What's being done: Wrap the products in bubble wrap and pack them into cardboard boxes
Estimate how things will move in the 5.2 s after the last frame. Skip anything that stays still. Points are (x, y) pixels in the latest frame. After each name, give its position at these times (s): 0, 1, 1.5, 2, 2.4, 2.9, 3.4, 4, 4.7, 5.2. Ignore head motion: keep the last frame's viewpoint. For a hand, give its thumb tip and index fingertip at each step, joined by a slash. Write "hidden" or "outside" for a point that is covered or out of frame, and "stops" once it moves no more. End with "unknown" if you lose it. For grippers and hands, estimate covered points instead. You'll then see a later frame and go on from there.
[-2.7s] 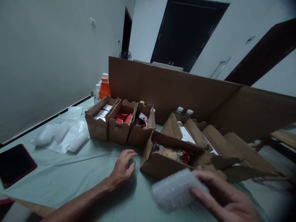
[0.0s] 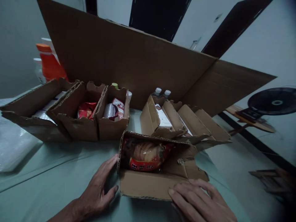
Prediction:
folded bubble wrap piece: (110, 111) (113, 113) (131, 94) (172, 156) (167, 157) (172, 155) hidden hidden (141, 139) (141, 126)
cardboard box with cracker packet: (157, 170) (151, 155) (151, 155) (151, 155) (151, 155) (154, 154) (181, 128) (192, 142) (126, 156) (133, 142)
left hand: (115, 184)/(117, 160) (114, 180)/(119, 155) (113, 178)/(118, 157) (113, 176)/(117, 158) (112, 176)/(116, 158) (127, 174)/(121, 144) (129, 205)/(93, 124) outside/(94, 153) outside/(116, 211) (144, 215)/(139, 181)
right hand: (179, 203)/(165, 195) (107, 110)/(108, 105) (129, 85)/(136, 83) (183, 158)/(177, 155) (177, 153)/(170, 149) (173, 175)/(169, 167) (237, 187)/(210, 163) (225, 183)/(220, 165) (151, 152)/(149, 136) (159, 149)/(147, 141)

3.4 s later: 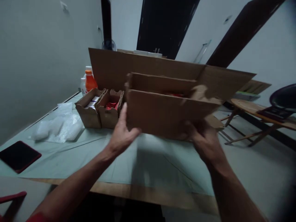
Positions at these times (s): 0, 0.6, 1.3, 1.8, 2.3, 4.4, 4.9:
folded bubble wrap piece: hidden hidden (149, 126) (149, 119) (146, 106) stops
cardboard box with cracker packet: (166, 108) (173, 115) (140, 137) (144, 130) (147, 117) (147, 106) (147, 106)
cardboard box with maroon and white pouch: (129, 112) (129, 112) (129, 112) (129, 112) (129, 112) (161, 134) (157, 132)
left hand: (141, 130)/(126, 104) (139, 141)/(127, 113) (141, 185)/(134, 160) (152, 172)/(148, 150) (151, 148)/(148, 133) (134, 150)/(133, 135) (80, 139)/(78, 132)
right hand: (185, 124)/(183, 124) (184, 127)/(188, 125) (155, 132)/(155, 125) (162, 134)/(154, 130) (159, 135)/(154, 135) (167, 154)/(168, 149) unknown

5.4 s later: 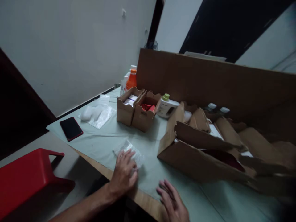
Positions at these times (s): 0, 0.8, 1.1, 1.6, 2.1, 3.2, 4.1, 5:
short bubble wrap sheet: (129, 154) (158, 182) (161, 180) (156, 177) (161, 178) (148, 189) (142, 164) (142, 172)
left hand: (132, 170)/(136, 168) (136, 169)/(137, 159) (136, 169)/(140, 160) (143, 178)/(149, 168) (148, 181)/(156, 174) (134, 183)/(137, 171) (128, 171)/(125, 175) (130, 179)/(139, 174)

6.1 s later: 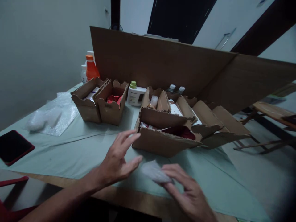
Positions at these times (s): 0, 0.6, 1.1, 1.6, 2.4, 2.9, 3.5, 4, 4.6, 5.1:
cardboard box with maroon and white pouch: (165, 134) (165, 135) (165, 133) (167, 130) (151, 142) (213, 172) (153, 158) (138, 150) (139, 127) (132, 114)
short bubble wrap sheet: (155, 172) (155, 122) (166, 136) (166, 132) (127, 135) hidden hidden (132, 152) (128, 128) (126, 115)
left hand: (138, 154)/(141, 136) (143, 139)/(150, 137) (141, 141)/(150, 139) (142, 139)/(146, 125) (124, 147)/(118, 128) (145, 155)/(140, 123) (127, 141)/(130, 127) (116, 159)/(108, 141) (137, 167)/(127, 135) (121, 136)/(120, 134)
right hand: (165, 178)/(160, 176) (162, 123)/(160, 124) (176, 133)/(174, 134) (190, 130)/(192, 133) (168, 159)/(168, 146) (204, 174)/(204, 170) (160, 181)/(167, 166) (153, 162)/(153, 151) (143, 155)/(145, 147) (142, 148)/(140, 145)

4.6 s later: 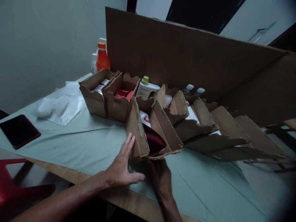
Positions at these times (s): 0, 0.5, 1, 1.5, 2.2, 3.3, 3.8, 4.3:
cardboard box with maroon and white pouch: (152, 131) (144, 115) (148, 95) stops
short bubble wrap sheet: (136, 128) (135, 113) (139, 98) stops
cardboard box with red packets: (122, 97) (122, 97) (122, 97) (121, 96) (145, 173) (152, 135) stops
long bubble wrap strip: (44, 108) (44, 108) (44, 108) (44, 108) (44, 108) (44, 108) (38, 105) (106, 146)
left hand: (143, 173)/(134, 136) (127, 134)/(126, 133) (133, 128)/(130, 132) (108, 156)/(113, 152) (99, 165)/(97, 143) (104, 157)/(109, 148) (34, 106)/(33, 106) (90, 152)/(95, 158)
right hand: (149, 159)/(151, 150) (148, 151)/(146, 146) (149, 153)/(145, 149) (124, 101)/(122, 98) (192, 184)/(194, 163) (159, 155)/(160, 152) unknown

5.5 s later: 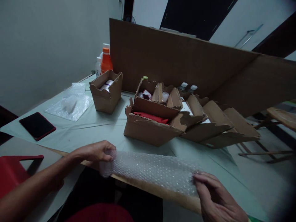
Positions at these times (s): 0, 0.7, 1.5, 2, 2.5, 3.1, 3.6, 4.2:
long bubble wrap strip: (153, 171) (142, 156) (141, 155) (138, 151) (137, 154) (134, 154) (136, 155) (115, 164)
left hand: (116, 159)/(110, 159) (131, 166)/(136, 148) (112, 143)/(114, 143) (102, 137)/(104, 137) (102, 157)/(112, 143) (117, 161)/(120, 145) (104, 147)/(101, 149) (115, 122)/(114, 118)
right hand: (197, 179)/(195, 177) (139, 155)/(136, 145) (169, 156)/(168, 155) (172, 163)/(170, 163) (170, 176)/(165, 163) (153, 170)/(157, 156) (163, 158)/(163, 155) (119, 194)/(114, 184)

